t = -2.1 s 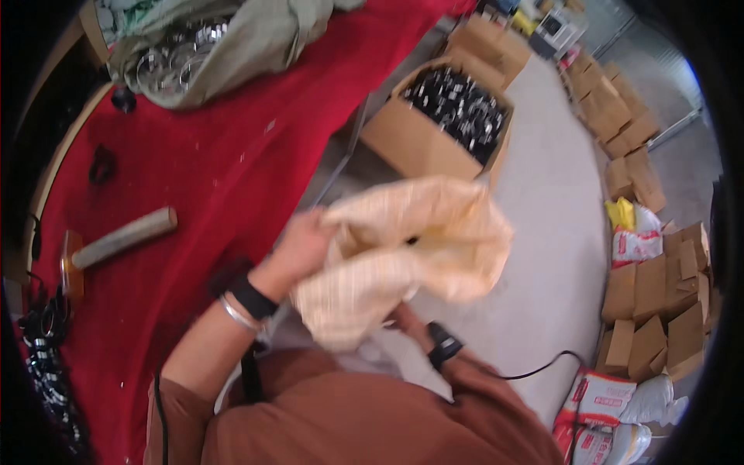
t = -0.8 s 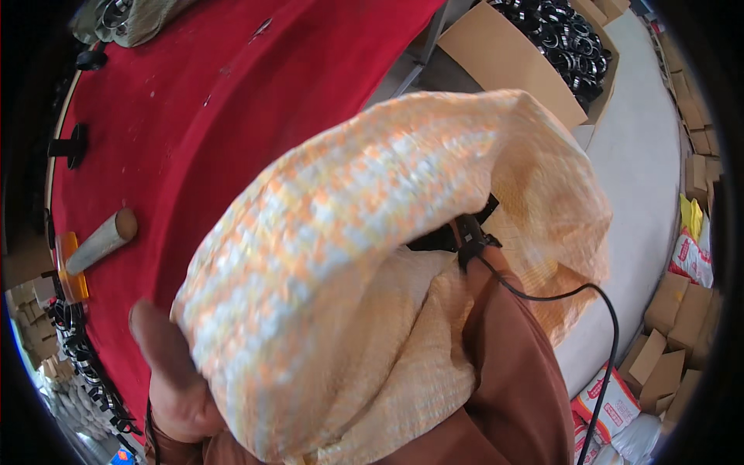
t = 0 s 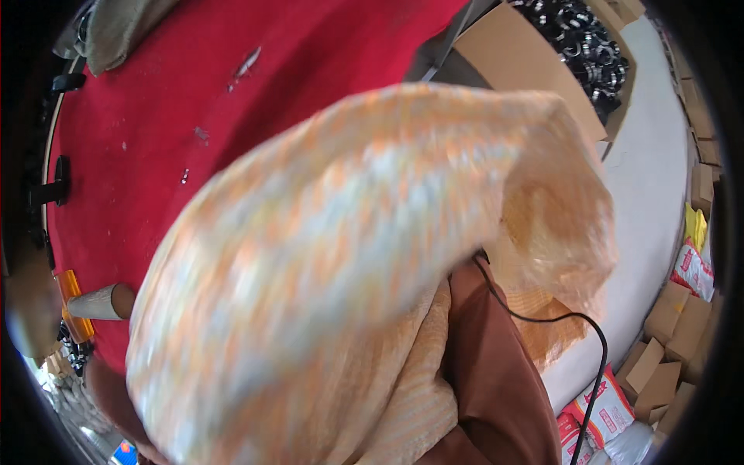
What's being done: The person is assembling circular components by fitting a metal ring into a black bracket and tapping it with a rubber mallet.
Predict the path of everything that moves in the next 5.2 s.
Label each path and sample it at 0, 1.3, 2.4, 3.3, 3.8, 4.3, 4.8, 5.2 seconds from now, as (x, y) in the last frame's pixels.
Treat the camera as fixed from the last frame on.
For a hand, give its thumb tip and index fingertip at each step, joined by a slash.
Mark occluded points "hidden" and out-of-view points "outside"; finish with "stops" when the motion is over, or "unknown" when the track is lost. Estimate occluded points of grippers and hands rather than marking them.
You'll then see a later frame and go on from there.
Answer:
peach and white woven sack: (360, 267) (423, 393) (411, 354) (497, 267) (462, 248) hidden hidden hidden
bunch of black ring brackets: hidden (669, 320) hidden (694, 291) (622, 358) (660, 355) hidden hidden
left hand: (88, 344)/(213, 195) (171, 297)/(209, 252) (141, 197)/(149, 187) (338, 82)/outside (273, 73)/outside (251, 76)/(268, 5) (291, 92)/(303, 57) (620, 93)/(600, 76)

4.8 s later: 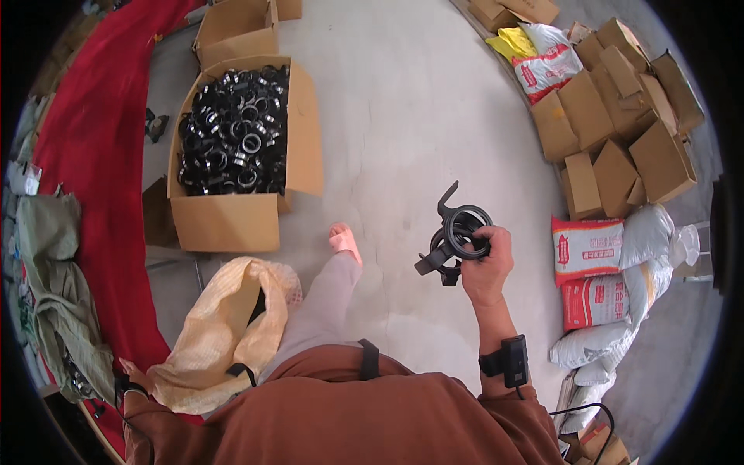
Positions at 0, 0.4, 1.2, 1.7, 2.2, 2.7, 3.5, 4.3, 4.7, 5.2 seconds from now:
bunch of black ring brackets: (457, 236) (426, 89) outside outside outside outside outside outside outside outside
left hand: (156, 366)/(147, 351) (196, 256)/(190, 254) outside outside outside outside outside outside outside outside
right hand: (470, 245)/(476, 235) (442, 95)/(442, 80) outside outside outside outside outside outside outside outside

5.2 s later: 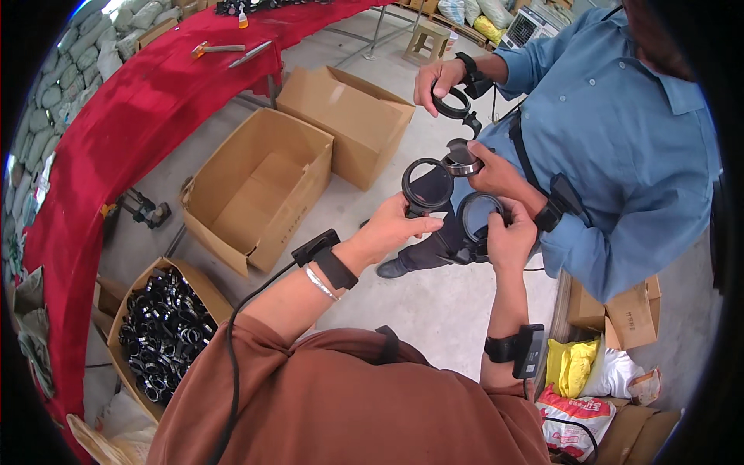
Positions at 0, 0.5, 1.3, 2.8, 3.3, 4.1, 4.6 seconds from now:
bunch of black ring brackets: (478, 223) (432, 236) (450, 225) (446, 244) (447, 221) (449, 205) (442, 203)
black ring bracket: (453, 106) (453, 106) (453, 106) (453, 106) (425, 105) (417, 103) (413, 125)
black ring bracket: (427, 187) (438, 168) (437, 157) (426, 153) (412, 144) (399, 138) (395, 143)
left hand: (440, 217)/(437, 212) (438, 201)/(442, 190) (440, 188)/(442, 183) (448, 186)/(439, 175) (436, 185)/(429, 163) (429, 168)/(424, 156) (422, 167)/(418, 160)
right hand: (495, 215)/(496, 201) (450, 224)/(437, 170) (468, 217)/(465, 189) (471, 200)/(458, 213) (468, 191)/(455, 202) (470, 182)/(457, 194) (462, 180)/(450, 189)

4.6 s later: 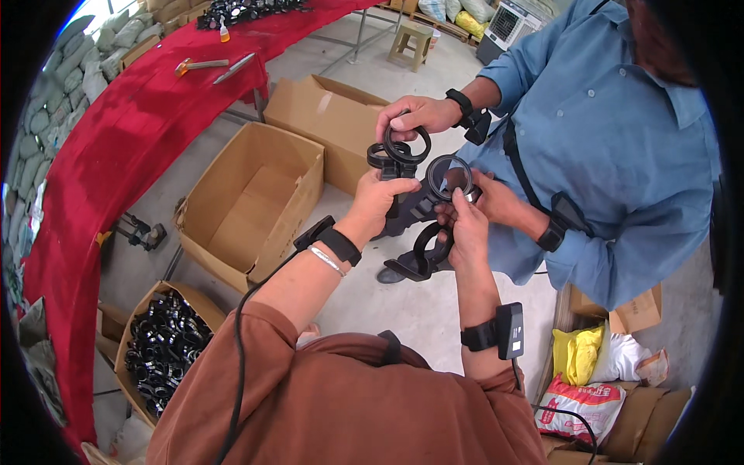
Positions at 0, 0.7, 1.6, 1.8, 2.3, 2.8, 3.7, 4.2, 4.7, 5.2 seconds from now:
bunch of black ring brackets: (438, 215) (433, 216) (415, 196) (418, 194) (412, 179) (409, 164) (435, 185) (442, 187) stops
black ring bracket: (406, 143) (408, 158) (369, 155) (366, 153) (358, 144) (354, 136) (379, 134) (395, 133) stops
black ring bracket: (387, 158) (396, 171) (354, 168) (353, 167) hidden hidden (369, 149) (383, 144) (384, 148) (383, 150)
left hand: (417, 182)/(412, 174) (425, 203)/(420, 186) (396, 201)/(380, 183) (397, 194)/(383, 182) (392, 178)/(382, 170) (380, 154)/(376, 151) (404, 176)/(391, 165) (412, 178)/(400, 162) (412, 184)/(403, 164) (410, 185)/(401, 167)
right hand: (458, 191)/(446, 200) (458, 192)/(444, 202) (452, 187)/(469, 165) (462, 185)/(471, 162) (443, 186)/(447, 171) (494, 159)/(493, 154) (472, 212)/(460, 206) (476, 216)/(464, 209) unknown

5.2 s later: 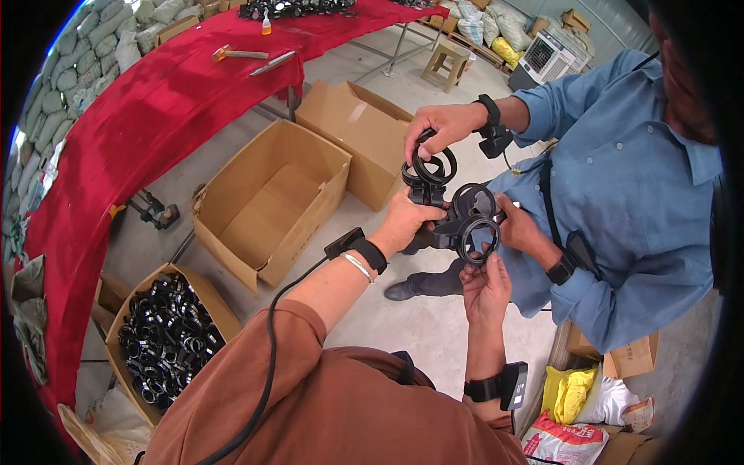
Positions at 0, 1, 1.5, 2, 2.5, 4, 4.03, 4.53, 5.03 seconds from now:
bunch of black ring brackets: (468, 223) (465, 225) (462, 225) (463, 231) (465, 231) outside outside outside (99, 452)
left hand: (443, 215)/(436, 194) (439, 216)/(435, 195) (436, 217)/(431, 197) (437, 219)/(432, 201) (440, 226)/(433, 207) outside outside outside outside
right hand: (496, 256)/(486, 246) (494, 255)/(483, 247) (491, 255)/(480, 246) (491, 259)/(480, 251) (501, 251)/(490, 248) outside outside outside (93, 447)/(95, 449)

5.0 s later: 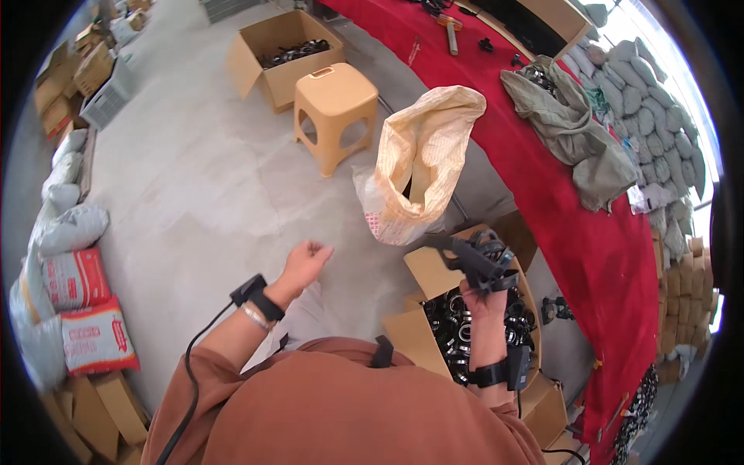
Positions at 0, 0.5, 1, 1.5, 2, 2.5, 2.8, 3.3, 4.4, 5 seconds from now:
peach and white woven sack: (418, 163) (430, 160) (430, 175) (436, 134) (430, 152) (419, 157) (421, 155) (463, 155) (415, 165) (415, 165)
bunch of black ring brackets: (479, 260) (452, 133) (434, 190) (474, 167) hidden hidden hidden hidden hidden hidden
left hand: (332, 249)/(322, 249) (400, 141)/(373, 136) (393, 160)/(380, 152) (399, 96)/(406, 107) (382, 138)/(376, 149) (371, 146)/(365, 154) (352, 142)/(345, 151) (317, 130)/(313, 137) (338, 52)/(344, 66) outside
right hand: (495, 262)/(486, 255) (464, 134)/(451, 128) (456, 188)/(438, 184) (479, 162)/(477, 162) (420, 170)/(425, 167) (375, 186)/(383, 200) (396, 201)/(401, 207) (538, 189)/(529, 202) (424, 132)/(433, 134) unknown

